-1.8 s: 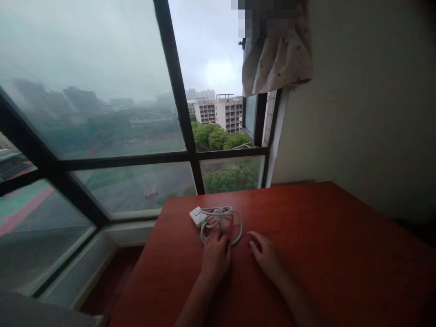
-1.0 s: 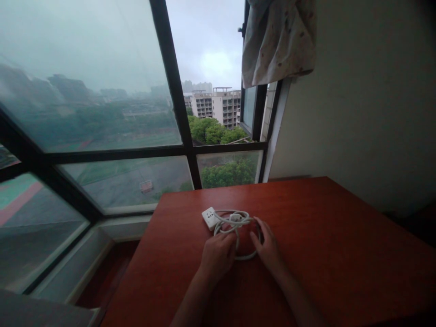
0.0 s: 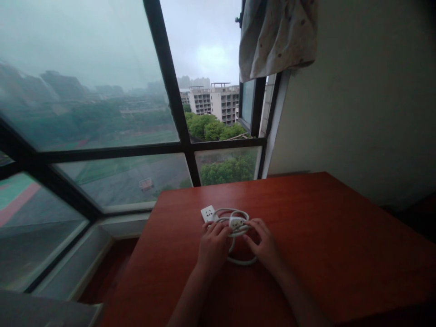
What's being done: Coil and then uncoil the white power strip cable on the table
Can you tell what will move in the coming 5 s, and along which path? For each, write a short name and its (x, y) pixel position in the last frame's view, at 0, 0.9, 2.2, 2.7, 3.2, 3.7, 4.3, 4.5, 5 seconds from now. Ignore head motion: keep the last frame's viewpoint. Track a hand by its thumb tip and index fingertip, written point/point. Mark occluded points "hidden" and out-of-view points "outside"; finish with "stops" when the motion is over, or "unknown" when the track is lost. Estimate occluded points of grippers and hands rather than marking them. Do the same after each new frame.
left hand: (230, 236)/(234, 233) (230, 238)/(236, 232) (234, 240)/(237, 234) (235, 238)/(239, 235) (226, 228)/(230, 223) (227, 229)/(230, 224) (223, 227)/(223, 219) (223, 226)/(222, 219) (224, 223)/(217, 214)
right hand: (246, 235)/(243, 224) (256, 200)/(250, 201) (280, 195)/(270, 196) (243, 193)/(244, 187) (249, 203)/(246, 201) (257, 211)/(252, 210) (259, 220)/(254, 219) stops

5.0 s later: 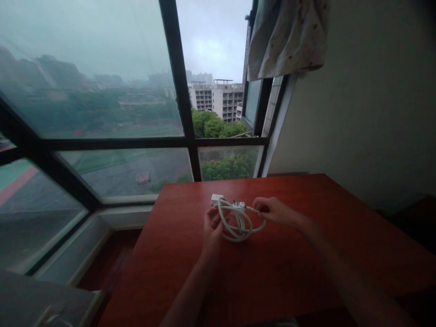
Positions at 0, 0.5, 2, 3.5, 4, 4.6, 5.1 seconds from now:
left hand: (226, 216)/(219, 208) (227, 217)/(226, 210) (224, 224)/(228, 221) (227, 220)/(227, 211) (227, 224)/(230, 216) (228, 221)/(231, 214) (230, 231)/(229, 210)
right hand: (260, 217)/(255, 214) (251, 214)/(243, 205) (246, 222)/(243, 210) (246, 218)/(240, 215) (249, 217)/(244, 217) (246, 225)/(242, 228) (244, 230)/(236, 213)

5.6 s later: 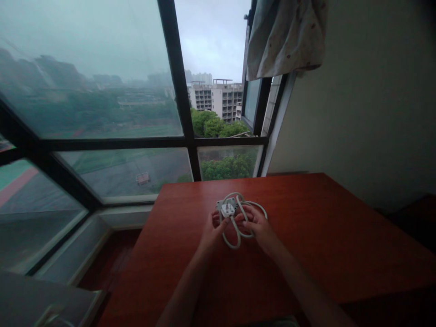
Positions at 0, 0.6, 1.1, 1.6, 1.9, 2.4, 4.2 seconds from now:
white power strip with cable: (236, 213) (230, 215) (225, 219) (226, 221) (228, 220) (224, 222) (221, 230)
left hand: (229, 218)/(222, 212) (197, 208)/(204, 203) (181, 200)/(182, 199) (188, 206)/(191, 201) (227, 224)/(232, 213) (224, 213)/(225, 219) (218, 225)/(225, 224)
right hand: (242, 224)/(239, 208) (250, 234)/(240, 225) (263, 224)/(251, 223) (257, 214)/(251, 211) (249, 209)/(245, 207) (258, 211)/(256, 212) (230, 223)/(225, 225)

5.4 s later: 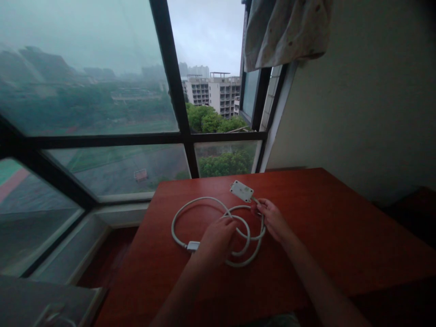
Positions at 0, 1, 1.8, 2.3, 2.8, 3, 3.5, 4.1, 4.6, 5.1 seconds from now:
white power strip with cable: (228, 216) (223, 217) (231, 226) (235, 228) (236, 229) (238, 232) (227, 227) (220, 225) (219, 223) (217, 227)
left hand: (235, 237)/(242, 234) (236, 236)/(242, 229) (233, 237)/(244, 227) (236, 233)/(244, 217) (241, 234)/(244, 209) (239, 236)/(240, 210) (217, 225)/(217, 222) (204, 222)/(201, 219) (189, 222)/(191, 214) (183, 230)/(186, 221)
right hand: (257, 204)/(256, 202) (263, 213)/(258, 209) (255, 232)/(249, 234) (258, 245)/(258, 249) (271, 256)/(265, 243) (285, 255)/(287, 240) (298, 250)/(302, 237) (290, 249)/(294, 233) (275, 237)/(276, 220) (288, 181)/(291, 175)

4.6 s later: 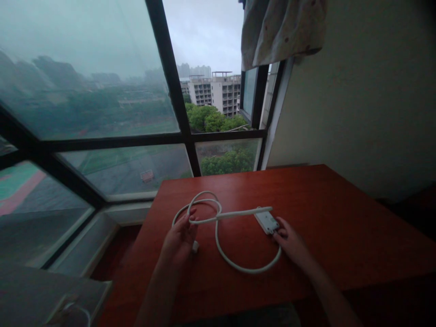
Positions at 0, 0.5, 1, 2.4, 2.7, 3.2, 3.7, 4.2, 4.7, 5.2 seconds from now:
white power strip with cable: (219, 219) (217, 223) (221, 213) (228, 213) (222, 221) (220, 228) (226, 225) stops
left hand: (190, 218)/(192, 211) (184, 225)/(187, 217) (194, 215)/(192, 209) (224, 248)/(220, 269) (211, 269)/(210, 258) (188, 247)/(195, 245) (215, 231)/(213, 230) (218, 236)/(216, 230) stops
right hand: (275, 233)/(276, 217) (288, 178)/(291, 172) (310, 161)/(314, 154) (257, 207)/(247, 193) (204, 255)/(187, 241) (233, 264)/(215, 251) (280, 231)/(275, 232) (280, 214)/(274, 211) (279, 221)/(273, 218) (278, 240)/(271, 233)

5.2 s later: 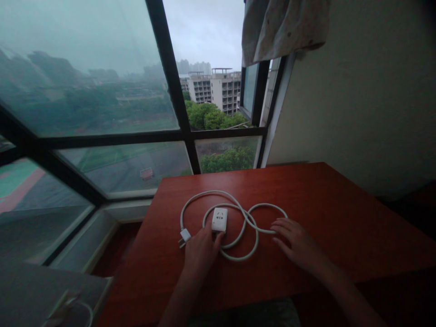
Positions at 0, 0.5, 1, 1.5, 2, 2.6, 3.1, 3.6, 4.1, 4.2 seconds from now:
white power strip with cable: (226, 222) (225, 220) (225, 218) (225, 218) (225, 213) (232, 214) (229, 213) (221, 215) (222, 211) (221, 210)
left hand: (219, 234)/(213, 226) (233, 248)/(237, 238) (235, 252)/(239, 243) (240, 259)/(240, 240) (232, 241)/(234, 230) (188, 206)/(189, 209) (227, 189)/(229, 185) (260, 228)/(265, 218) (226, 239)/(232, 233) (219, 238)/(227, 230)
right hand: (278, 237)/(270, 230) (274, 206)/(269, 203) (276, 172)/(276, 172) (264, 173)/(259, 174) (269, 182)/(265, 183) (285, 206)/(281, 194) (260, 218)/(259, 209) (265, 204)/(260, 204) (272, 197)/(270, 198) (272, 195)/(270, 196)

